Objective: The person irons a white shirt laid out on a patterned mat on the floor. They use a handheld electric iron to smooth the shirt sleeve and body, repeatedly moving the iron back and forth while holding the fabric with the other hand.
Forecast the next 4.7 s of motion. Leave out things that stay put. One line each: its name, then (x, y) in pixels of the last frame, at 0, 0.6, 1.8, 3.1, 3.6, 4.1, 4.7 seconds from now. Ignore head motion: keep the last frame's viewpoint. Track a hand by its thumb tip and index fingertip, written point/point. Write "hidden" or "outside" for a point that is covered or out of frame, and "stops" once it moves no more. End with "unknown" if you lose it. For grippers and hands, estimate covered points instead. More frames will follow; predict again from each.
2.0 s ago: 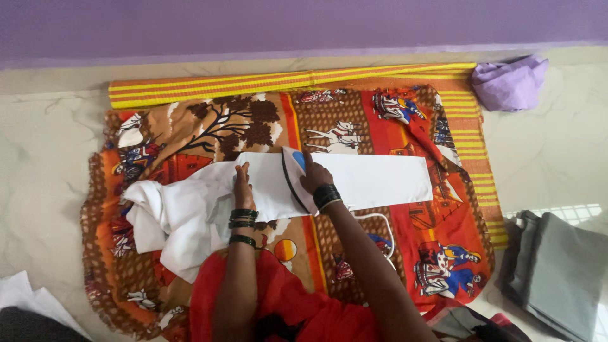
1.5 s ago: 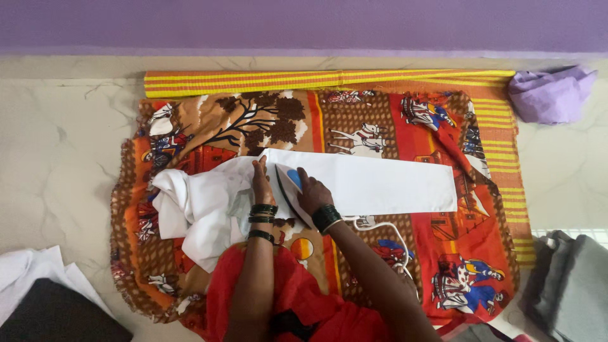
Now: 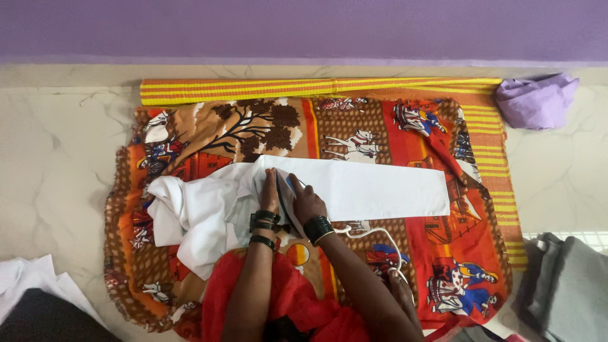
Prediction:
white and blue electric iron: (296, 200) (309, 198) (343, 195) (368, 195) (373, 188) (384, 186) (405, 185)
right hand: (294, 197)/(293, 173) (311, 196)/(310, 172) (343, 192)/(349, 166) (367, 189)/(377, 165) (374, 183)/(385, 160) (385, 180)/(398, 157) (405, 178)/(419, 157)

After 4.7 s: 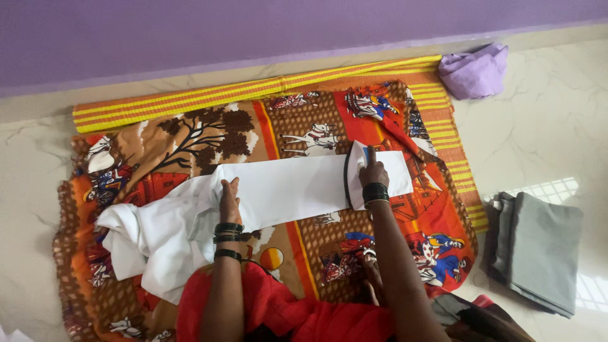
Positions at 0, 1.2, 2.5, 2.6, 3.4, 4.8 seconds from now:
white and blue electric iron: (362, 174) (390, 176) (384, 171) (384, 171) (311, 186) (397, 177)
right hand: (361, 168)/(371, 145) (390, 164)/(426, 155) (383, 168)/(400, 145) (381, 170)/(394, 144) (311, 185)/(314, 158) (396, 169)/(416, 148)

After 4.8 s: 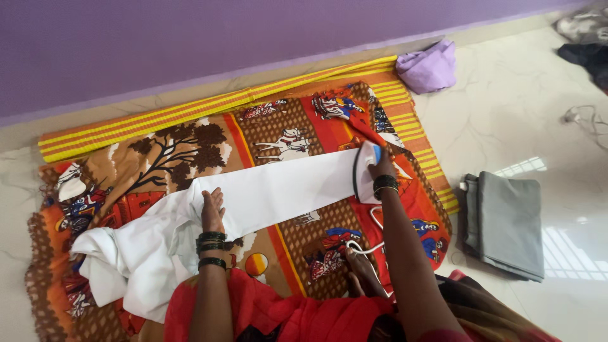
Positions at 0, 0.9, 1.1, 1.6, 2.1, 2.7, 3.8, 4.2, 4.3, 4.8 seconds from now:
white and blue electric iron: (371, 172) (339, 189) (332, 197) (332, 197) (332, 197) (332, 197) (313, 188) (290, 193) (281, 199) (262, 183)
left hand: (203, 192)/(219, 189) (258, 227)/(254, 230) (268, 238)/(262, 236) (280, 266)/(268, 259) (304, 279)/(293, 264) (315, 283)/(300, 278) (269, 288)/(264, 283) (242, 252)/(240, 247) (220, 246)/(218, 242) (207, 240)/(203, 236)
right hand: (369, 165)/(384, 143) (339, 195)/(347, 167) (361, 197)/(368, 193) (384, 249)/(380, 245) (367, 244)/(360, 232) (399, 195)/(395, 189) (312, 201)/(323, 180) (292, 195)/(299, 176) (283, 199)/(290, 181) (257, 180)/(268, 166)

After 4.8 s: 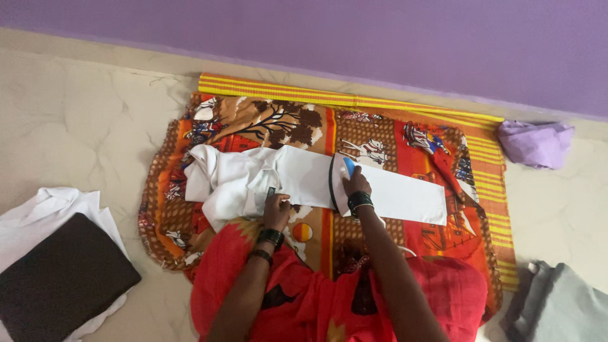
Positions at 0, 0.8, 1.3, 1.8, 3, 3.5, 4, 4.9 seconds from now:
white and blue electric iron: (345, 183) (301, 171) (304, 187) (304, 175) (384, 197) (394, 203) (415, 204) (446, 215)
right hand: (343, 178)/(357, 171) (304, 169)/(308, 145) (307, 186)/(309, 160) (310, 170)/(310, 150) (388, 192)/(395, 172) (395, 209)/(402, 182) (417, 205)/(429, 178) (448, 204)/(479, 196)

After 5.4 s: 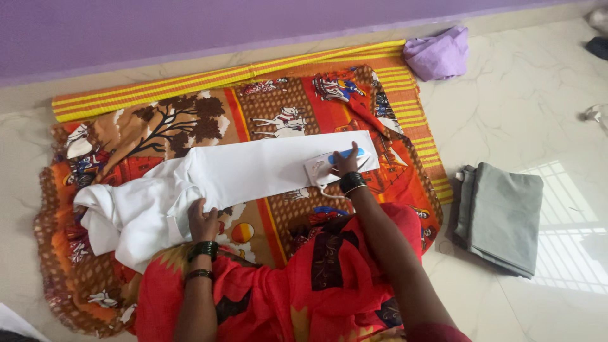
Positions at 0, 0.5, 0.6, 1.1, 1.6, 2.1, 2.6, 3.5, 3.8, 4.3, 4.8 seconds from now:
white and blue electric iron: (337, 165) (317, 174) (326, 171) (346, 168) (348, 161) (333, 161) (315, 166) (289, 183) (283, 170) (272, 183) (259, 169)
right hand: (333, 152)/(351, 141) (314, 161)/(335, 151) (324, 159)/(345, 151) (351, 150)/(371, 143) (347, 146)/(367, 131) (330, 153)/(338, 129) (311, 164)/(307, 139) (294, 183)/(290, 166) (287, 167)/(288, 149) (269, 178)/(278, 165) (248, 159)/(269, 157)

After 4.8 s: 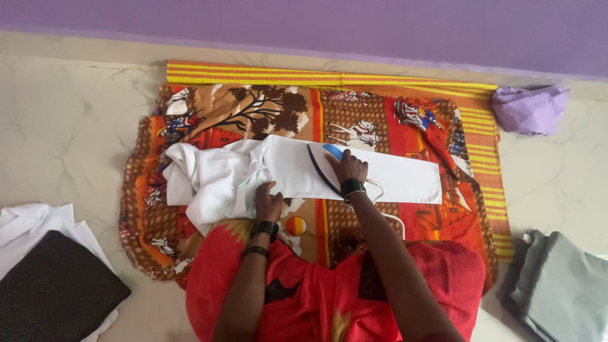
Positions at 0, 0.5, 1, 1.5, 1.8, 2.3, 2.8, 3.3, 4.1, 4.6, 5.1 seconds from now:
white and blue electric iron: (333, 168) (319, 182) (311, 164) (295, 170) (286, 160) (291, 179) (297, 169) (323, 171) (380, 178) (417, 188) (421, 185)
right hand: (326, 156)/(344, 160) (313, 180)/(329, 170) (301, 151)/(319, 156) (289, 159)/(308, 162) (280, 146)/(298, 151) (283, 170)/(302, 173) (291, 158)/(309, 162) (318, 156)/(334, 162) (379, 163)/(394, 172) (413, 172)/(431, 177) (419, 178)/(436, 177)

